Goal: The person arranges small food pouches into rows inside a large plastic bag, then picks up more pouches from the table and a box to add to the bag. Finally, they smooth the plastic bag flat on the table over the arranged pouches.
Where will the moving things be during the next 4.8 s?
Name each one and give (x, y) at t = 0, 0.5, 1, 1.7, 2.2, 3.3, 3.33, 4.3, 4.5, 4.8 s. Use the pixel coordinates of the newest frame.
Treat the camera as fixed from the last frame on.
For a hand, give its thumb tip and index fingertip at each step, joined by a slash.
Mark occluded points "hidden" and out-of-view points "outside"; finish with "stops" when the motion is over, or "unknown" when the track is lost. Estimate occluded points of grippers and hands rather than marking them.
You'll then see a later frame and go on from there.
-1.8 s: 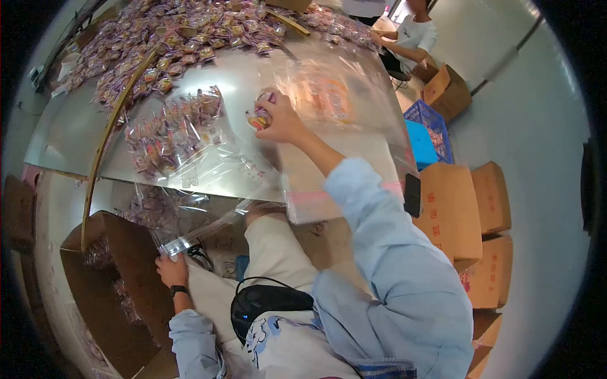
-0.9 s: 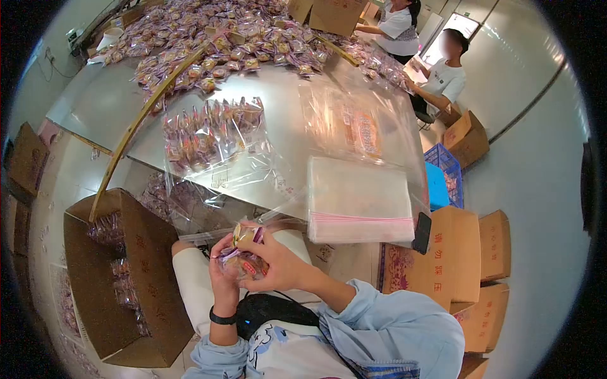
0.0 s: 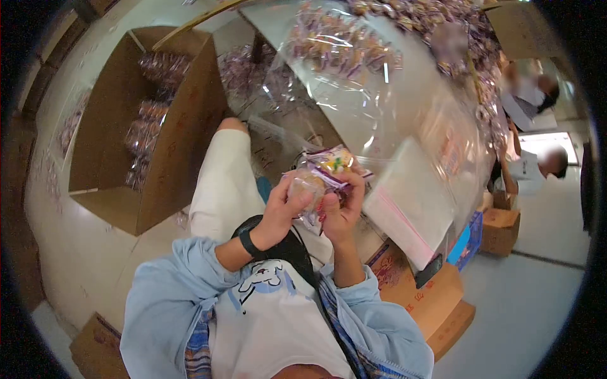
small purple-edged cake pouch: (329, 197) (347, 190) (337, 201) (350, 200) (341, 218) (344, 271) (343, 268) (366, 141) (367, 136) (363, 123)
small purple-edged cake pouch: (334, 163) (338, 168) (330, 170) (284, 171) (276, 166) (275, 160) (275, 159) (260, 156) (259, 155) (265, 155)
small purple-edged cake pouch: (306, 188) (290, 181) (289, 189) (262, 195) (260, 190) (254, 175) (254, 174) (251, 173) stops
small purple-edged cake pouch: (308, 216) (289, 204) (287, 209) (266, 205) (269, 203) (263, 193) (263, 192) (254, 192) stops
left hand: (305, 192)/(311, 176) (286, 187)/(296, 165) (282, 197)/(298, 161) (275, 217)/(269, 161) (262, 212)/(260, 151) (251, 190)/(267, 163) (249, 189)/(265, 163) (245, 178)/(256, 162) (244, 177)/(255, 161) (252, 180)/(259, 161)
right hand: (327, 198)/(338, 176) (330, 189)/(351, 165) (344, 190)/(343, 159) (382, 183)/(361, 182) (349, 199)/(350, 201) (348, 266)/(344, 266) (348, 263)/(342, 262) (377, 122)/(361, 117) (379, 123)/(365, 114) (349, 116)/(368, 107)

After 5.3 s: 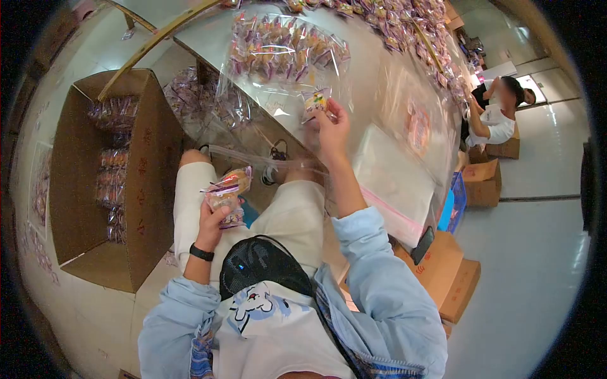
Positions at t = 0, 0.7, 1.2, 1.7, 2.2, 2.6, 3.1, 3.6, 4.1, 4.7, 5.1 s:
small purple-edged cake pouch: (316, 104) (314, 66) (312, 64) (305, 69) (305, 69) (305, 69) hidden hidden hidden hidden hidden
small purple-edged cake pouch: (233, 181) (230, 182) (234, 182) (241, 180) (312, 158) (314, 110) (328, 71) (327, 70) (314, 73) (320, 69) (320, 69)
small purple-edged cake pouch: (223, 199) (220, 201) (225, 200) (230, 205) (265, 178) (231, 184) (225, 186) (230, 187) (238, 188) (256, 182) (329, 139)
small purple-edged cake pouch: (232, 217) (229, 218) (232, 217) (239, 222) (275, 206) (245, 210) (237, 210) (238, 209) (245, 211) (269, 207) (292, 166)
left hand: (227, 207)/(227, 186) (225, 208)/(224, 186) (228, 206)/(227, 185) (237, 216)/(231, 188) (267, 183)/(271, 169) (218, 185)/(241, 177) (215, 187)/(233, 180) (222, 187)/(236, 181) (233, 190)/(242, 182) (257, 187)/(260, 175) (301, 165)/(275, 135)
right hand: (314, 110)/(329, 100) (308, 67)/(321, 58) (303, 79)/(322, 60) (294, 155)/(302, 129) (315, 165)/(317, 148) (314, 115)/(319, 113) (328, 70)/(338, 75) (321, 65)/(322, 68) (300, 78)/(324, 68) (298, 183)/(286, 135) (331, 155)/(322, 115)

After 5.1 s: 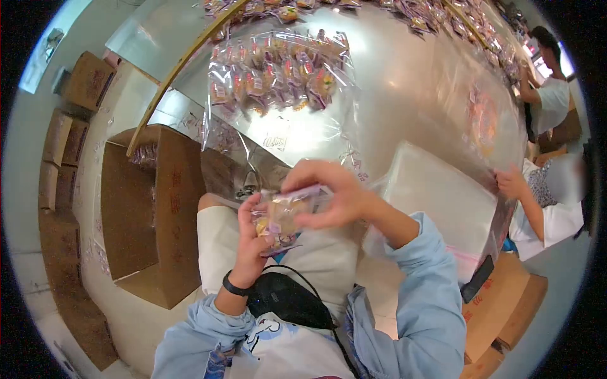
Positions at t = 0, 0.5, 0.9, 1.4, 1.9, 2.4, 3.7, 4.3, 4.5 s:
large clear plastic bag with rows of pouches: (280, 109) (280, 109) (280, 109) (289, 116) (285, 121) (290, 110) (295, 119) stops
small purple-edged cake pouch: (294, 208) (415, 112) (396, 114) (387, 113) (391, 124) hidden (383, 181) (383, 191) (390, 182)
small purple-edged cake pouch: (270, 230) (297, 144) (305, 125) (333, 95) hidden hidden hidden hidden hidden
left hand: (274, 233)/(257, 194) (303, 151)/(291, 120) (316, 139)/(295, 112) (349, 106)/(333, 91) (350, 94)/(354, 73) (346, 91)/(353, 66) (331, 88)/(335, 74) (356, 95)/(358, 82) (348, 111)/(357, 93)
right hand: (300, 226)/(281, 181) (437, 120)/(419, 98) (416, 115)/(402, 98) (408, 115)/(395, 100) (412, 122)/(401, 107) (364, 133)/(366, 131) (384, 159)/(381, 168) (385, 168)/(383, 175) (393, 153)/(389, 166)

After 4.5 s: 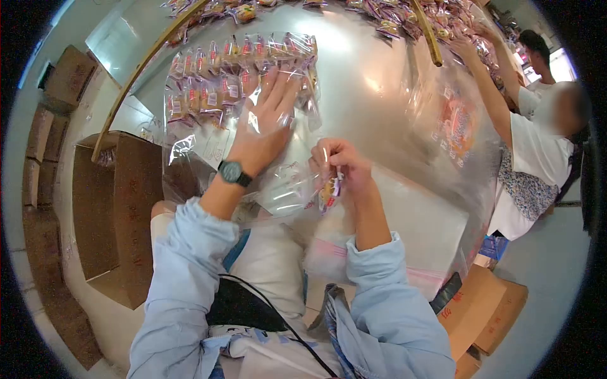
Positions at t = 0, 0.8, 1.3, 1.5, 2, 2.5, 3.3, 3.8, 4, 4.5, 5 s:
small purple-edged cake pouch: (329, 189) (362, 149) (356, 149) (356, 148) (352, 147) (353, 145) (350, 145) (369, 119) (370, 111) (319, 2) (246, 17)
left hand: (287, 111)/(296, 91) (228, 144)/(206, 116) (243, 108)/(230, 115) (241, 103)/(230, 120) (243, 104)/(233, 119) (264, 116)/(258, 102) (264, 120)/(256, 90) (263, 119)/(257, 89) (262, 120)/(256, 89) (262, 120)/(257, 86) (260, 124)/(260, 91)
right hand: (333, 156)/(329, 170) (391, 123)/(383, 131) (388, 122)/(379, 129) (387, 120)/(379, 127) (386, 119)/(377, 125) (385, 118)/(376, 124) (384, 119)/(373, 124) (393, 126)/(395, 108) (389, 118)/(392, 103) (296, 10)/outside (249, 19)/(243, 7)

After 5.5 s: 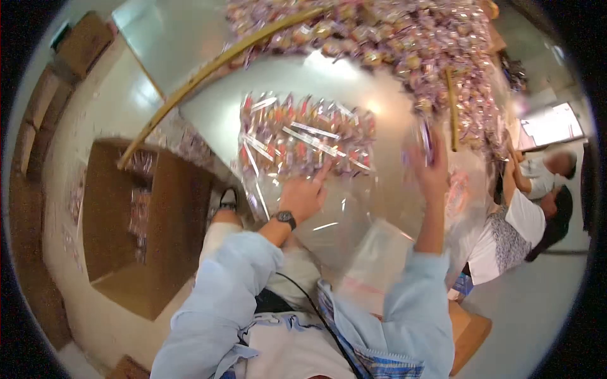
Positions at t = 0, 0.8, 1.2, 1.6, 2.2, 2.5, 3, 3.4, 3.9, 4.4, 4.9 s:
small purple-edged cake pouch: (417, 150) (397, 265) (359, 286) (328, 211) (341, 173) hidden hidden hidden hidden (336, 208) (315, 207)
left hand: (319, 192)/(327, 160) (323, 192)/(332, 167) (314, 171)/(327, 151) (312, 171)/(320, 155) (307, 174)/(317, 148) (302, 175)/(320, 151) (307, 174)/(320, 148) (314, 183)/(322, 154) (315, 178)/(326, 152) (319, 180)/(322, 153) (325, 184)/(320, 153)
right hand: (406, 148)/(423, 124) (391, 270)/(408, 262) (351, 294)/(365, 271) (320, 218)/(337, 199) (335, 177)/(344, 168) (343, 168)/(347, 164) (334, 164)/(334, 164) (331, 164)/(329, 164) (323, 183)/(340, 160) (328, 211)/(351, 197) (312, 211)/(336, 200)

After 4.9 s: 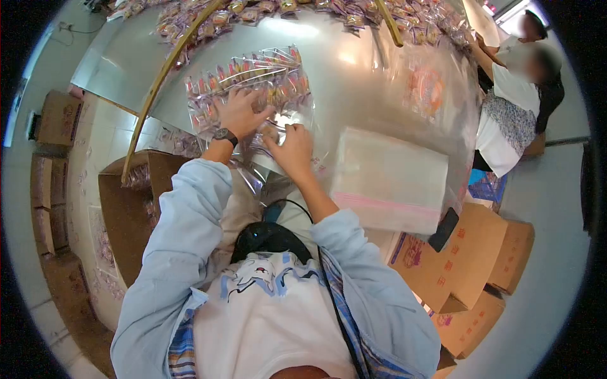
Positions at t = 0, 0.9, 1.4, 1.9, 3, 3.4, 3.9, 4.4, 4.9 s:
large clear plastic bag with rows of pouches: (254, 118) (255, 117) (257, 118) (255, 116) (254, 115) (249, 116) (237, 114) (245, 111) (249, 115)
small purple-edged cake pouch: (273, 135) (280, 94) (284, 95) hidden hidden hidden hidden hidden hidden
left hand: (271, 112)/(258, 91) (264, 101)/(260, 81) (266, 105)/(258, 93) (257, 111)/(250, 88) (226, 124)/(216, 104) (229, 137)/(219, 119) (194, 136)/(191, 130) (201, 140)/(197, 136) (201, 144)/(197, 141)
right hand: (272, 140)/(290, 122) (272, 97)/(285, 85) (277, 96)/(281, 87) (269, 107)/(268, 95) (231, 114)/(220, 102) (227, 116)/(216, 97) (207, 123)/(187, 117) (202, 126)/(192, 113) (234, 123)/(230, 90)

